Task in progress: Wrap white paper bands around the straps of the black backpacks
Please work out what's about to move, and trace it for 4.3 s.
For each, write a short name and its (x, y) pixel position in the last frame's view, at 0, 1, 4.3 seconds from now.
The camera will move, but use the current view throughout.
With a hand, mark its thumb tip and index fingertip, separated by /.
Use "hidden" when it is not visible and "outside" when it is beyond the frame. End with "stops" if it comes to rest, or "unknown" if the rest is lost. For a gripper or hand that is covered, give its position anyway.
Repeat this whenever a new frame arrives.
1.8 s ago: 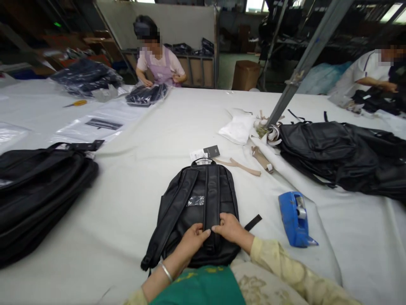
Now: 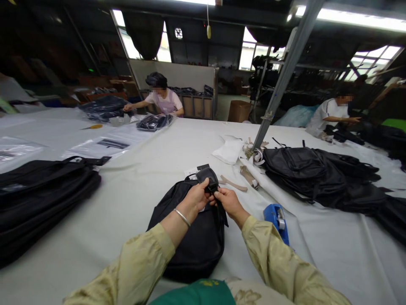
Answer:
black backpack with hang tags: (190, 230) (191, 222) hidden
tan paper band: (235, 185) (235, 185) (234, 214)
left hand: (208, 179)/(215, 185) (202, 174)/(207, 177) unknown
right hand: (214, 195)/(212, 198) (210, 211)/(214, 211) (232, 200)/(235, 196)

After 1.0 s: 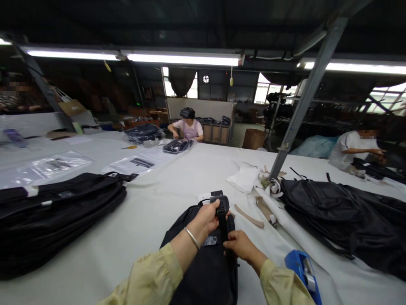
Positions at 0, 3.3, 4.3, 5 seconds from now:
tan paper band: (249, 218) (249, 253) (247, 254) (231, 255)
right hand: (224, 245)/(228, 245) (247, 235)/(250, 229) (250, 236)/(253, 239) (229, 247)/(232, 255)

